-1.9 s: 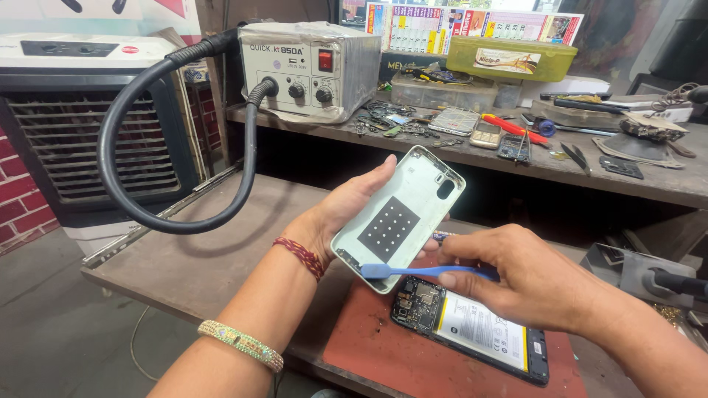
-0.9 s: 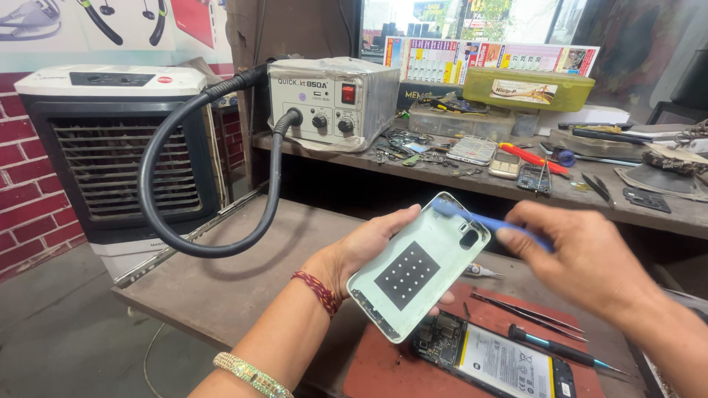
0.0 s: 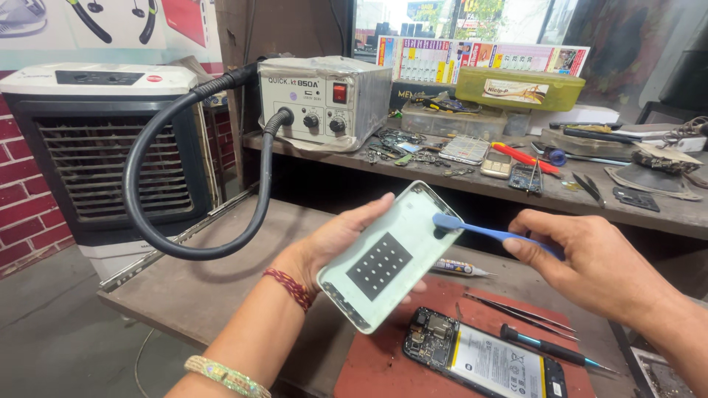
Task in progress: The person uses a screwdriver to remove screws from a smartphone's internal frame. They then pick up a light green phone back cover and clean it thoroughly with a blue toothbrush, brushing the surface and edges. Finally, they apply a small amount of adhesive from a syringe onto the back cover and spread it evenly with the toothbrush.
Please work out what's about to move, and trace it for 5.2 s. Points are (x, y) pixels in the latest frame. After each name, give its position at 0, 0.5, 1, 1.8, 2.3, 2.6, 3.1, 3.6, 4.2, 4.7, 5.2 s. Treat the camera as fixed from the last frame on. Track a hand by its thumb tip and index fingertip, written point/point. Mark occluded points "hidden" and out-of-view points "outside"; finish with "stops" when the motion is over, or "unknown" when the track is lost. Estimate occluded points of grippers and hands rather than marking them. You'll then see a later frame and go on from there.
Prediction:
light green phone back cover: (391, 256) (393, 246) (403, 247) (404, 252) (398, 246) (406, 252) (394, 263) (384, 251) (389, 237) (408, 244) (426, 255)
blue toothbrush: (509, 238) (476, 268) (483, 256) (436, 269) (452, 306) (427, 290) (476, 222) (481, 256) (477, 265) (543, 275) (552, 312)
left hand: (387, 195)/(429, 236) (386, 188)/(429, 216) (393, 188)/(440, 212) (398, 194)/(440, 225) (387, 191)/(431, 218) (398, 197)/(435, 219) (392, 202)/(433, 241) (379, 192)/(421, 213) (386, 178)/(426, 204) (420, 197)/(441, 223) (448, 216)/(443, 193)
right hand: (502, 246)/(515, 241) (468, 279)/(483, 275) (478, 267)/(491, 260) (426, 282)/(438, 266) (447, 315)/(447, 298) (424, 305)/(437, 291) (469, 229)/(484, 223) (476, 264)/(491, 265) (478, 278)/(487, 273) (554, 283)/(554, 275) (516, 278)/(519, 259)

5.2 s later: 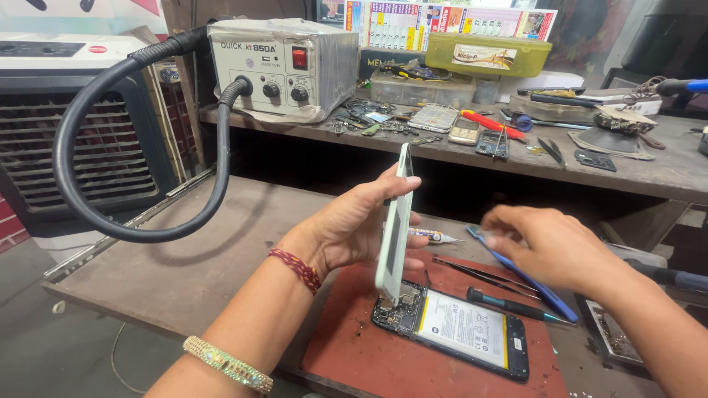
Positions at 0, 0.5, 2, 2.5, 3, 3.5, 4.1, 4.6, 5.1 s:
light green phone back cover: (395, 224) (429, 227) (414, 206) (409, 216) (413, 234) (408, 239) (399, 234) (408, 222) (436, 245)
blue toothbrush: (520, 273) (547, 295) (512, 263) (509, 213) (456, 207) (450, 211) (495, 202) (495, 254) (496, 259)
left hand: (415, 181)/(412, 160) (412, 179)/(384, 177) (369, 176)/(374, 175) (366, 169)/(370, 173) (372, 165)/(398, 173) (373, 162)/(406, 178) (365, 160)/(386, 170) (356, 162)/(376, 164) (387, 185)/(396, 175)
right hand: (485, 243)/(489, 225) (445, 240)/(434, 217) (516, 274)/(517, 259) (522, 223)/(520, 221) (457, 211)/(464, 198) (453, 211)/(458, 202) (500, 206)/(507, 199) (508, 253)/(504, 243) (431, 301)/(452, 213)

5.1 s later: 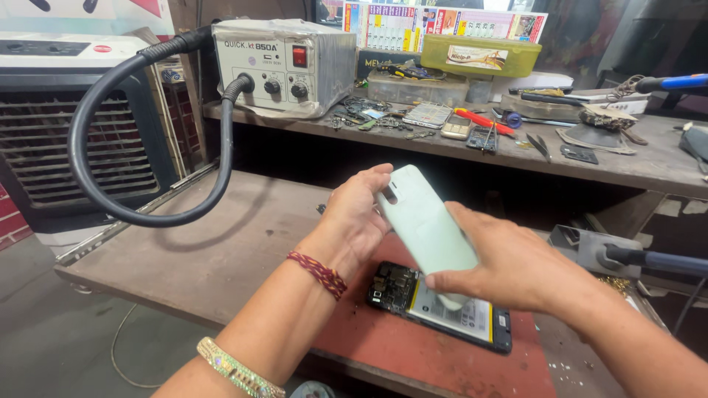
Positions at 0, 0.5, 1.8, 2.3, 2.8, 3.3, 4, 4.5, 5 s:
light green phone back cover: (429, 232) (477, 271) (444, 299) (447, 303) (449, 304) (450, 309) (456, 305) (457, 307) (449, 303)
left hand: (384, 177)/(392, 167) (424, 212)/(426, 211) (388, 284)/(398, 254) (393, 308)/(405, 268) (406, 309)/(407, 264) (418, 328)/(427, 272) (434, 330)/(446, 276) (437, 334)/(450, 280) (420, 319)/(436, 272)
right hand: (422, 281)/(444, 201) (490, 311)/(483, 255) (479, 334)/(447, 269) (471, 341)/(454, 274) (471, 344)/(450, 280) (475, 349)/(453, 282) (496, 345)/(470, 279) (498, 346)/(470, 282) (462, 335)/(458, 277)

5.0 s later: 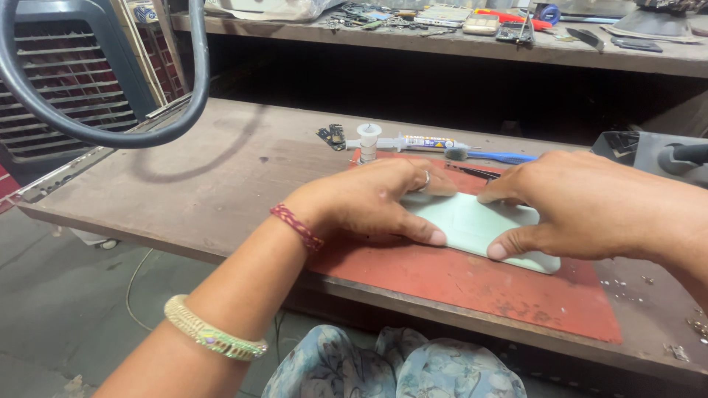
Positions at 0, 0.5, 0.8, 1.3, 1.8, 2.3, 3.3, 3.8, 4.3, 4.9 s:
light green phone back cover: (473, 228) (474, 228) (467, 226) (468, 229) (470, 229) (470, 221) (473, 220) (465, 204) (459, 206) (457, 213)
left hand: (441, 245)/(457, 195) (427, 245)/(442, 195) (421, 239)/(445, 192) (400, 234)/(431, 189) (404, 237)/(426, 189) (403, 238)/(424, 185) (410, 169)/(410, 174) (419, 170)/(421, 166) (438, 184)/(443, 168) (448, 194)/(445, 181)
right hand: (489, 262)/(481, 201) (465, 255)/(460, 192) (462, 254)/(455, 192) (468, 256)/(455, 190) (447, 252)/(457, 203) (451, 246)/(455, 188) (446, 185)/(441, 187) (482, 179)/(480, 182) (478, 191)/(477, 173) (486, 193)/(482, 178)

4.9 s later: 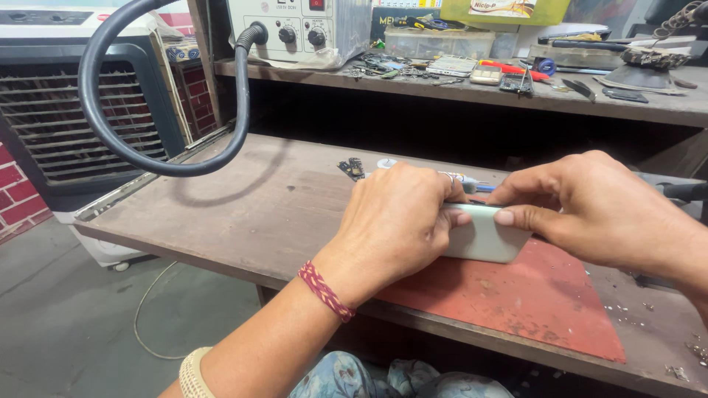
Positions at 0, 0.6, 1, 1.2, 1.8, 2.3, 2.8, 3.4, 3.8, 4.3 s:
light green phone back cover: (470, 233) (472, 236) (478, 220) (474, 215) (478, 195) (455, 225) (455, 239) (458, 236) (476, 235) (476, 225)
opened smartphone body with battery: hidden hidden hidden (475, 197) (482, 183) hidden hidden hidden hidden hidden
left hand: (463, 215)/(460, 205) (473, 220)/(475, 202) (469, 205)/(478, 194) (469, 227)/(462, 202) (463, 224)/(448, 222) (462, 232)/(452, 224) (442, 215)/(453, 203) (440, 203)/(456, 201) (459, 287)/(482, 203) (458, 244)/(479, 210)
right hand: (495, 217)/(491, 204) (507, 220)/(504, 206) (514, 216)/(513, 206) (520, 207)/(515, 189) (538, 185)/(538, 164) (518, 196)/(509, 194) (508, 212)/(496, 203) (503, 289)/(481, 187) (526, 273)/(487, 203) (510, 259)/(479, 210)

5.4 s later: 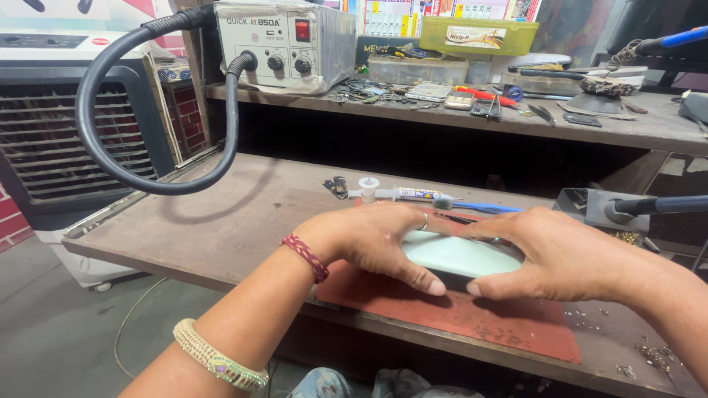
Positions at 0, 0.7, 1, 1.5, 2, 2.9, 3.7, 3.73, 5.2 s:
light green phone back cover: (451, 254) (447, 270) (437, 271) (436, 270) (437, 269) (440, 261) (445, 258) (444, 258) (439, 268)
left hand: (436, 299)/(457, 232) (418, 301)/(437, 238) (404, 291)/(425, 235) (395, 291)/(418, 239) (378, 287)/(402, 237) (394, 228)/(404, 218) (399, 218)/(405, 214) (399, 219)/(405, 215) (424, 187)/(427, 180)
right hand: (476, 290)/(458, 236) (475, 306)/(453, 244) (470, 308)/(448, 248) (470, 310)/(449, 249) (481, 310)/(459, 244) (483, 248)/(474, 237) (485, 239)/(481, 234) (486, 240)/(482, 234) (481, 206)/(477, 192)

